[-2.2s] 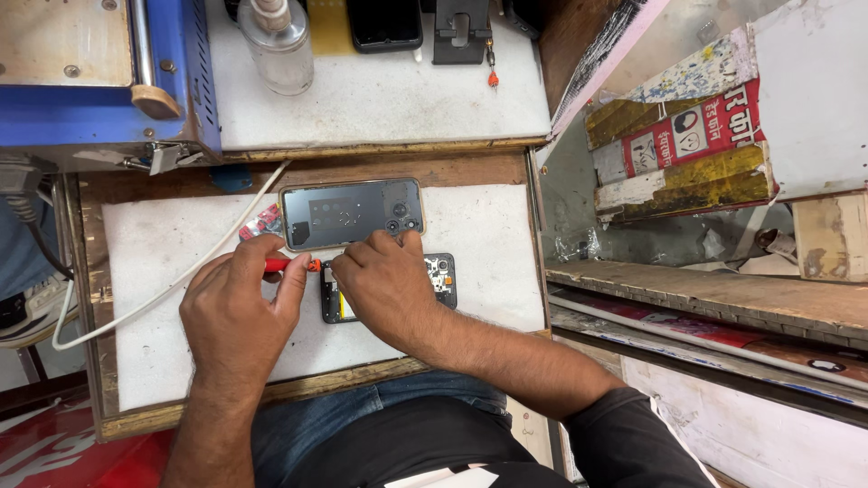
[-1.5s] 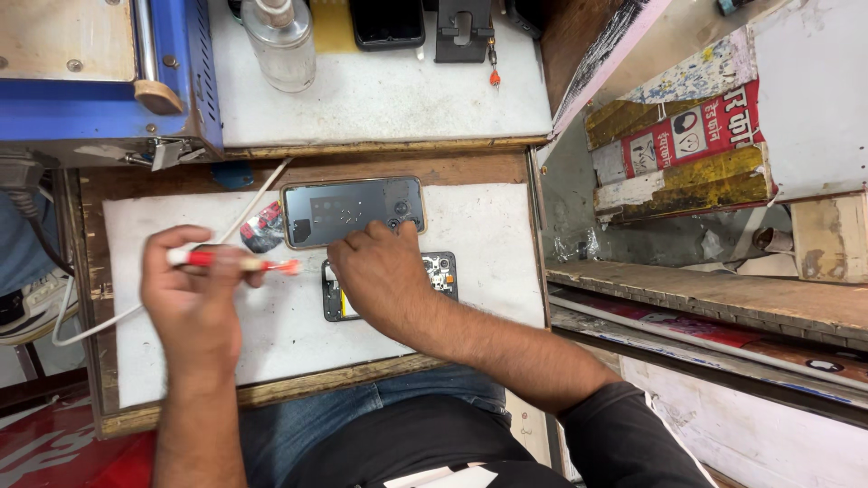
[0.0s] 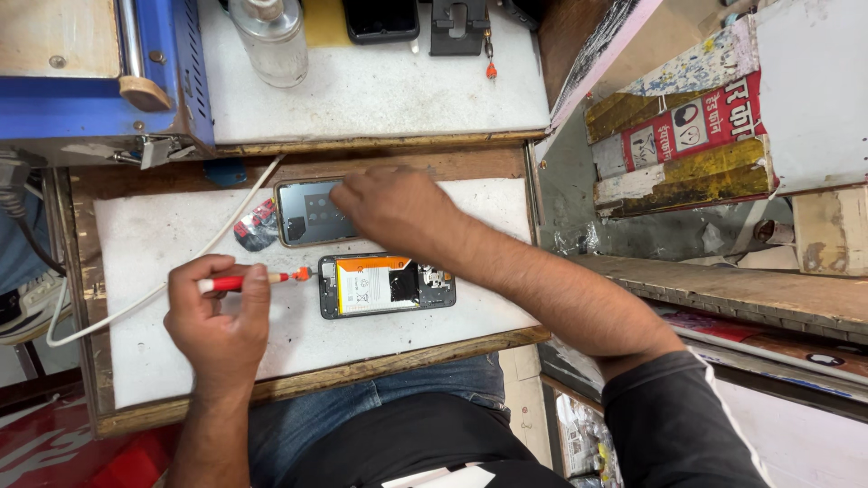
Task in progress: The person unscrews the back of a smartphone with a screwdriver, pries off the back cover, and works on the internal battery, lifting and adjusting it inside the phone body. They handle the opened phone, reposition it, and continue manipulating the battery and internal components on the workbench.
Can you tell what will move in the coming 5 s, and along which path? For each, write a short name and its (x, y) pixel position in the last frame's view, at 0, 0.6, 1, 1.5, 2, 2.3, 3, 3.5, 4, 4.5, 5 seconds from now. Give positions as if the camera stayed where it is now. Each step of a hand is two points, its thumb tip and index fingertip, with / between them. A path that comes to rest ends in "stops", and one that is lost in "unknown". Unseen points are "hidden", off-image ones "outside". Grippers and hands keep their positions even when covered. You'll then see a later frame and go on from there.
red and cream screwdriver: (255, 281) (280, 270) (299, 259) (305, 257) (312, 254) (320, 253) (320, 249) (305, 256) (288, 263) (271, 270) (286, 284)
left hand: (259, 258)/(230, 251) (305, 257)/(273, 242) (325, 257)/(295, 237) (326, 270)/(330, 248) (318, 255)/(308, 225) (321, 254)/(323, 227) (328, 249)/(299, 248) (327, 247)/(312, 236) (324, 259)/(319, 236) (293, 269)/(266, 243) (315, 284)/(284, 259)
right hand: (358, 213)/(350, 197) (336, 269)/(340, 256) (340, 248)/(348, 234) (359, 225)/(358, 213) (344, 289)/(343, 269) (342, 287)/(354, 271) (344, 328)/(347, 289) (344, 286)/(342, 257) (338, 277)/(345, 252) (333, 269)/(335, 265) (333, 270)/(335, 266)

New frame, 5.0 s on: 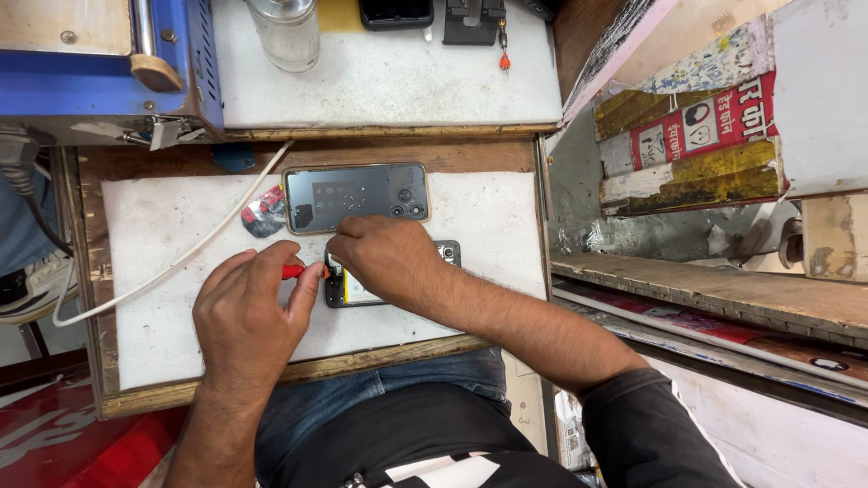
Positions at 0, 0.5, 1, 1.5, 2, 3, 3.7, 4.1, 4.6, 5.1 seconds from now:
red and cream screwdriver: (290, 271) (293, 273) (301, 272) (309, 272) hidden hidden hidden (304, 248) (280, 266) (287, 275)
left hand: (319, 272)/(289, 246) (323, 274)/(291, 250) (340, 279)/(341, 259) (331, 277)/(312, 246) (331, 291)/(347, 266) (334, 265)/(315, 239) (320, 271)/(339, 242) (328, 254)/(306, 223) (313, 264)/(279, 239) (319, 277)/(287, 252)
right hand: (338, 259)/(340, 255) (332, 254)/(332, 237) (372, 198)/(373, 175) (341, 261)/(337, 250) (375, 208)/(361, 196) (365, 305)/(368, 265) (347, 287)/(343, 264) (343, 272)/(338, 244) (332, 280)/(330, 252) (341, 254)/(336, 245)

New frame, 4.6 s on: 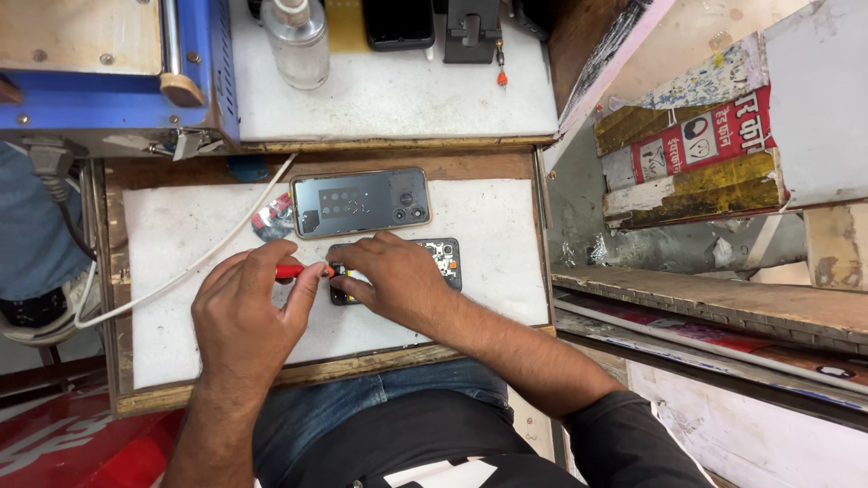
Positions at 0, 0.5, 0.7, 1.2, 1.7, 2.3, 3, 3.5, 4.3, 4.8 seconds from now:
red and cream screwdriver: (289, 271) (295, 281) (293, 279) hidden hidden hidden (314, 262) (314, 261) (295, 277) (291, 289)
left hand: (320, 270)/(288, 245) (325, 284)/(295, 258) (323, 280)/(292, 254) (343, 290)/(332, 259) (331, 293)/(343, 266) (331, 280)/(345, 252) (333, 265)/(315, 236) (337, 262)/(310, 242) (325, 270)/(291, 254) (318, 283)/(290, 265)
right hand: (338, 286)/(336, 259) (347, 262)/(343, 253) (354, 236)/(363, 222) (378, 255)/(371, 239) (364, 313)/(360, 268) (356, 316)/(350, 283) (363, 298)/(351, 281) (351, 281)/(351, 263) (344, 291)/(339, 270) (363, 219)/(365, 209)

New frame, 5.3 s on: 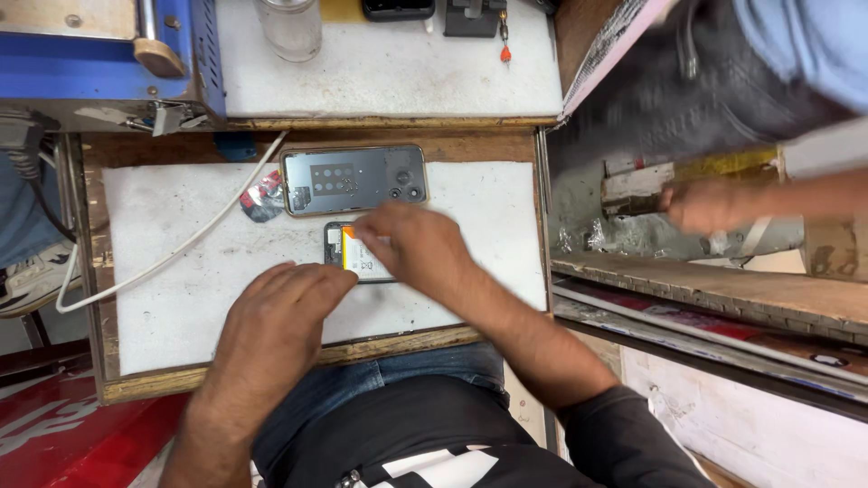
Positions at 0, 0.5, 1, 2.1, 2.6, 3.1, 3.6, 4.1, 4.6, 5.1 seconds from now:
red and cream screwdriver: (300, 275) (318, 277) (311, 267) (320, 274) (273, 276) (250, 276) (252, 271) (301, 280) hidden hidden
left hand: (322, 296)/(345, 277) (327, 281)/(304, 285) (328, 269)/(305, 251) (329, 281)/(317, 257) (297, 272)/(264, 252) (270, 268)/(231, 260) (268, 265)/(231, 257) (324, 281)/(300, 262) (336, 293)/(342, 271) (334, 292)/(358, 268)
right hand: (361, 233)/(362, 228) (347, 280)/(343, 269) (348, 283)/(346, 267) (346, 286)/(335, 265) (337, 281)/(338, 271) (335, 282)/(334, 269) (333, 277)/(325, 262) (365, 160)/(366, 148) (370, 179)/(372, 166) (368, 178)/(371, 167)

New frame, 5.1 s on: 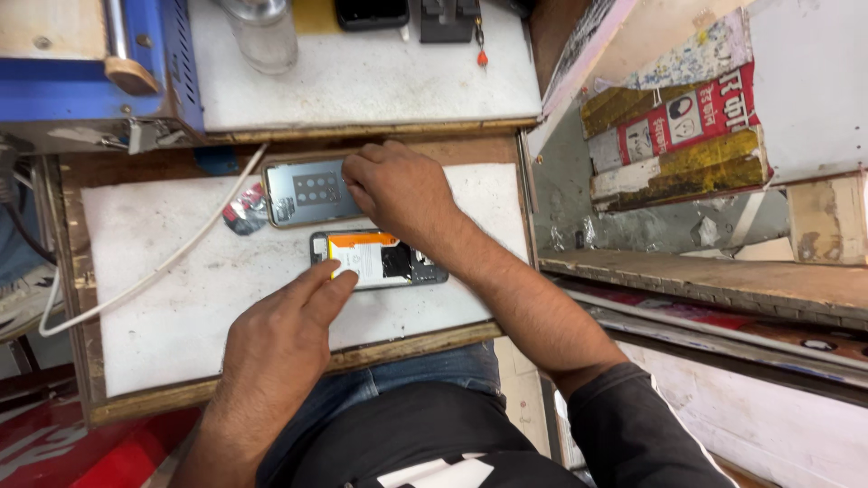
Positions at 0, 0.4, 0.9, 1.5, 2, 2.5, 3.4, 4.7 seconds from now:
red and cream screwdriver: hidden hidden hidden hidden hidden hidden (212, 275) (218, 294)
left hand: (322, 303)/(345, 277) (331, 288)/(331, 288) (335, 299)/(349, 274) (313, 293)/(333, 272) (325, 297)/(342, 279) (322, 296)/(344, 273) (224, 269)/(195, 269) (315, 298)/(288, 259)
right hand: (353, 187)/(355, 176) (353, 244)/(349, 233) (353, 291)/(350, 272) (348, 296)/(345, 284) (350, 296)/(349, 279) (351, 294)/(346, 277) (336, 288)/(335, 276) (459, 273)/(455, 225)

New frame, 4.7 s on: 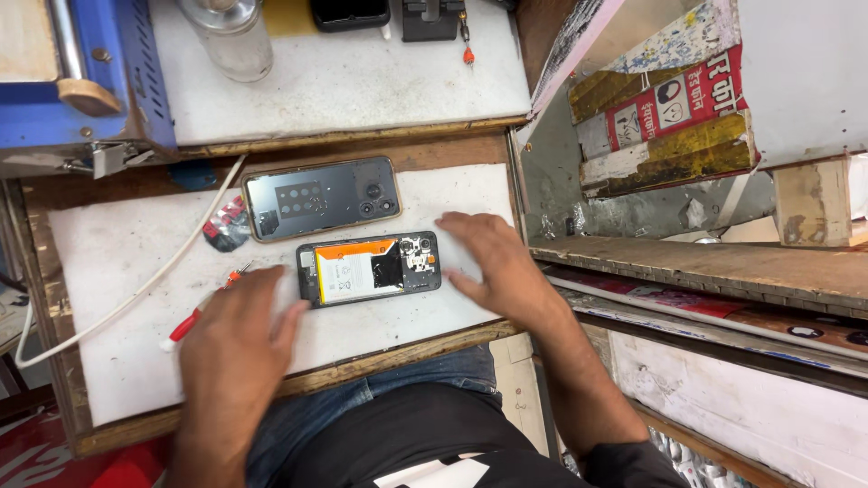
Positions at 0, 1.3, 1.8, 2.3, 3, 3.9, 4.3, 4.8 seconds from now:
red and cream screwdriver: (203, 310) (323, 252) (323, 245) (312, 265) (318, 258) (321, 257) (205, 283) (156, 292)
opened smartphone with exposed battery: (369, 268) (372, 223) (373, 221) (365, 227) (365, 228) (362, 230) (382, 220) (379, 232)
left hand: (305, 307)/(275, 269) (338, 260)/(326, 240) (336, 251)/(319, 232) (334, 279)/(336, 251) (328, 268)/(316, 245) (336, 268)/(317, 255) (227, 286)/(210, 271) (368, 312)/(351, 253)
right hand: (451, 273)/(445, 225) (434, 176)/(380, 171) (433, 182)/(378, 174) (429, 195)/(374, 183) (429, 198)/(376, 183) (425, 203)/(368, 189) (455, 136)/(402, 146) (433, 131)/(387, 155)

